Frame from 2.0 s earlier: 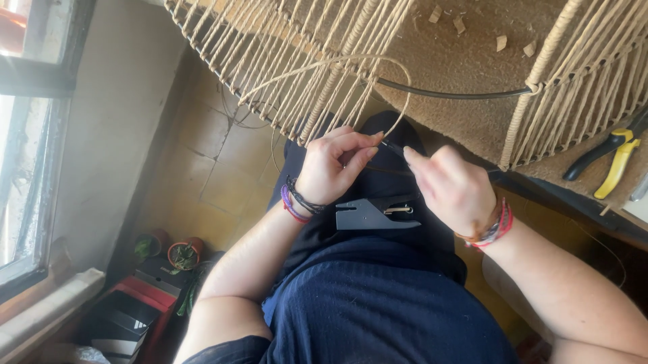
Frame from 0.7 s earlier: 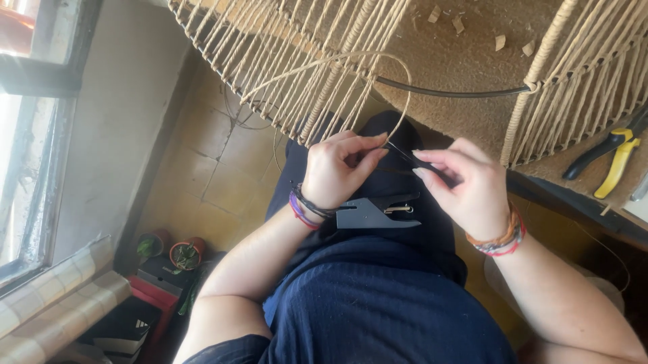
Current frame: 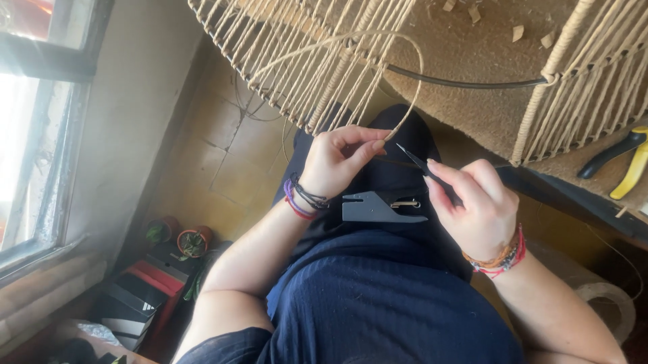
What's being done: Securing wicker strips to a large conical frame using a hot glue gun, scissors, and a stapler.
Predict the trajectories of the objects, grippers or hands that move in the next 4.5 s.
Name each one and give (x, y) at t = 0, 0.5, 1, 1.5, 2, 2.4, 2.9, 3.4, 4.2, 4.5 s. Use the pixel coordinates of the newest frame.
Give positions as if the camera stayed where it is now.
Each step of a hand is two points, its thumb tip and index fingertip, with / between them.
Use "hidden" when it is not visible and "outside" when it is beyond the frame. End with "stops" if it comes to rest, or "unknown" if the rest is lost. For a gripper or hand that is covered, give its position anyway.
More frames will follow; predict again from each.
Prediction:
right hand: (429, 173)/(430, 163) (425, 169)/(423, 161) (422, 170)/(421, 163) (425, 167)/(424, 159) (427, 167)/(425, 156) (421, 168)/(421, 160) (426, 166)/(422, 158) (432, 158)/(422, 150) (418, 170)/(417, 163) (413, 166)/(414, 157)

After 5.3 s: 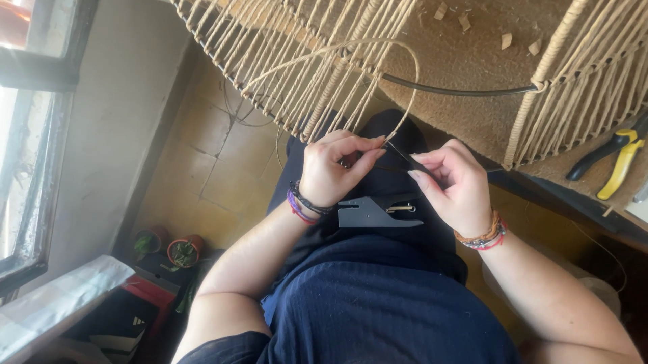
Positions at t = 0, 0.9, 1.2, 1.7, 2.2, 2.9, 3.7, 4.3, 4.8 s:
tan wicker strand: (353, 41) (351, 45) (351, 46) (353, 46) (345, 38) (318, 19) (314, 26) (387, 53) (376, 42)
black tweezers: (412, 162) (407, 162) (406, 163) (415, 163) (618, 110) (620, 137) hidden hidden hidden
grey plier stapler: (373, 214) (373, 214) (373, 214) (373, 214) (373, 214) (361, 202) (405, 172) (381, 176) (377, 176)
left hand: (379, 152)/(378, 144) (376, 148)/(376, 146) (375, 149)/(375, 147) (375, 149)/(377, 145) (356, 134)/(359, 130) (356, 128)/(354, 126) (340, 145)/(346, 151) (327, 156)/(333, 157) (318, 152)/(323, 154)
right hand: (414, 171)/(416, 160) (409, 169)/(409, 160) (406, 170)/(408, 163) (407, 166)/(408, 156) (571, 142)/(579, 121) (382, 218)/(376, 180) (389, 202)/(390, 188) (373, 194)/(378, 169) (369, 188)/(375, 165)

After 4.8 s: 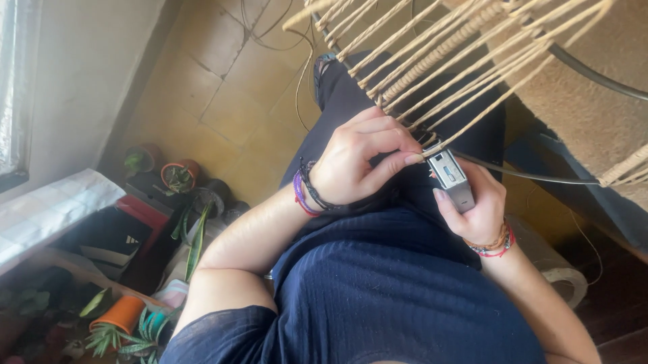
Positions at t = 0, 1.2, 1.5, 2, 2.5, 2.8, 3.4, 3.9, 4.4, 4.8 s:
tan wicker strand: (587, 22) (601, 38) (615, 27) (580, 34) (565, 40) (565, 39) (553, 19) outside outside outside
grey plier stapler: (451, 179) (455, 178) (445, 194) (412, 200) (450, 244) stops
left hand: (420, 156)/(418, 155) (428, 151)/(424, 152) (432, 157)/(432, 155) (446, 164)/(452, 158) (453, 175)/(454, 172) (456, 176)/(452, 178) (448, 175)/(450, 173) (440, 172)/(447, 170) (456, 183)/(460, 166) (453, 166)/(451, 167)
right hand: (433, 189)/(446, 162) (421, 192)/(444, 171) (427, 212)/(450, 174) (411, 208)/(421, 166) (465, 169)/(472, 145) (460, 173)/(467, 144) (473, 166)/(473, 146) (463, 157)/(460, 159) (469, 163)/(470, 168) (469, 157)/(467, 160)

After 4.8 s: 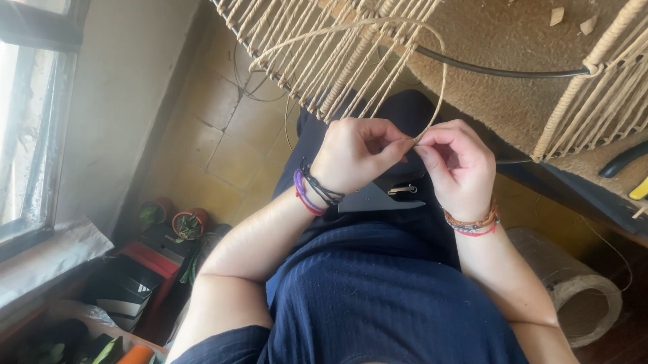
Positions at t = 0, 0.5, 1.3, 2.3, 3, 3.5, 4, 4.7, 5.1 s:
tan wicker strand: (379, 20) (381, 19) (373, 11) (370, 13) (361, 8) (365, 19) (375, 28) (433, 59) (433, 59)
grey plier stapler: (377, 199) (377, 199) (377, 199) (397, 163) (381, 153) (383, 159) (401, 173) (436, 214) (444, 244)
left hand: (399, 152)/(401, 154) (404, 145)/(408, 152) (384, 143)/(388, 149) (370, 149)/(377, 153) (364, 147)/(370, 149) (369, 149)/(374, 154) (377, 159)/(382, 165) (430, 230)/(437, 186) (433, 233)/(443, 202)
right hand: (417, 144)/(417, 148) (415, 136)/(415, 145) (412, 195)/(409, 176) (395, 188)/(404, 173) (378, 191)/(399, 171) (388, 193)/(397, 180) (395, 191)/(414, 181) (397, 218)/(414, 197) (423, 228)/(422, 209)

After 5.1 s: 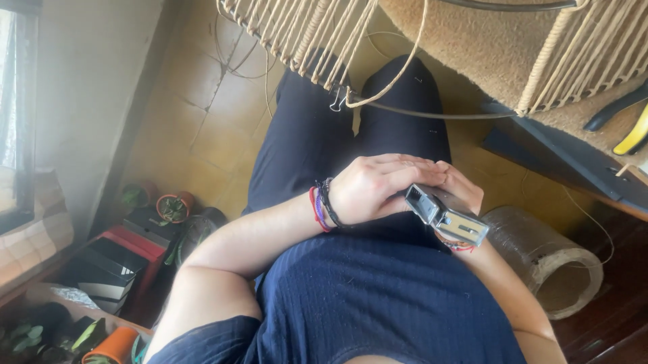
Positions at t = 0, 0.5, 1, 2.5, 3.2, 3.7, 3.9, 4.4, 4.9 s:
tan wicker strand: (424, 15) (424, 15) (424, 15) (424, 15) (424, 15) (424, 15) (424, 15) (424, 15) outside
grey plier stapler: (441, 214) (440, 222) (482, 192) (386, 165) (408, 162) (441, 161) (436, 166) (392, 159) (361, 138)
yellow and black pliers: (628, 114) (628, 114) (628, 114) (466, 218) (525, 193) (635, 102) (601, 125) stops
left hand: (428, 211)/(439, 179) (444, 223)/(458, 200) (466, 192)/(496, 168) (394, 167)/(420, 150) (410, 184)/(416, 154) (439, 186)/(440, 151) (444, 194)/(442, 158) (343, 139)/(328, 93) (298, 99)/(311, 116)
right hand: (418, 208)/(417, 189) (410, 203)/(418, 173) (575, 122)/outside (475, 227)/(467, 207) (517, 204)/(530, 184) (611, 119)/(645, 110) (485, 189)/(495, 143) (369, 182)/(367, 164) (350, 151)/(358, 138)

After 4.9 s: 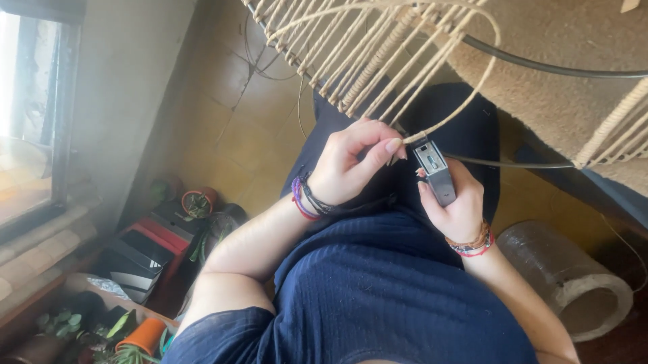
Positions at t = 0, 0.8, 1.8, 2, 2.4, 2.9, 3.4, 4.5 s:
tan wicker strand: (420, 2) (444, 18) (423, 8) outside (457, 5) (416, 5) (409, 3) (410, 3)
grey plier stapler: (434, 170) (445, 171) (459, 189) (430, 194) (401, 198) (424, 206) stops
left hand: (395, 141)/(403, 156) (401, 132)/(411, 147) (427, 154)/(438, 140) (433, 158)/(443, 146) (434, 159)/(440, 150) (439, 159)/(442, 154) (442, 158)/(447, 153) (430, 139)/(432, 149)
right hand: (418, 181)/(427, 168) (410, 178)/(422, 166) (441, 202)/(458, 176) (430, 206)/(446, 173) (411, 209)/(409, 171) (453, 152)/(460, 128) (469, 151)/(461, 130) (466, 155)/(459, 163)

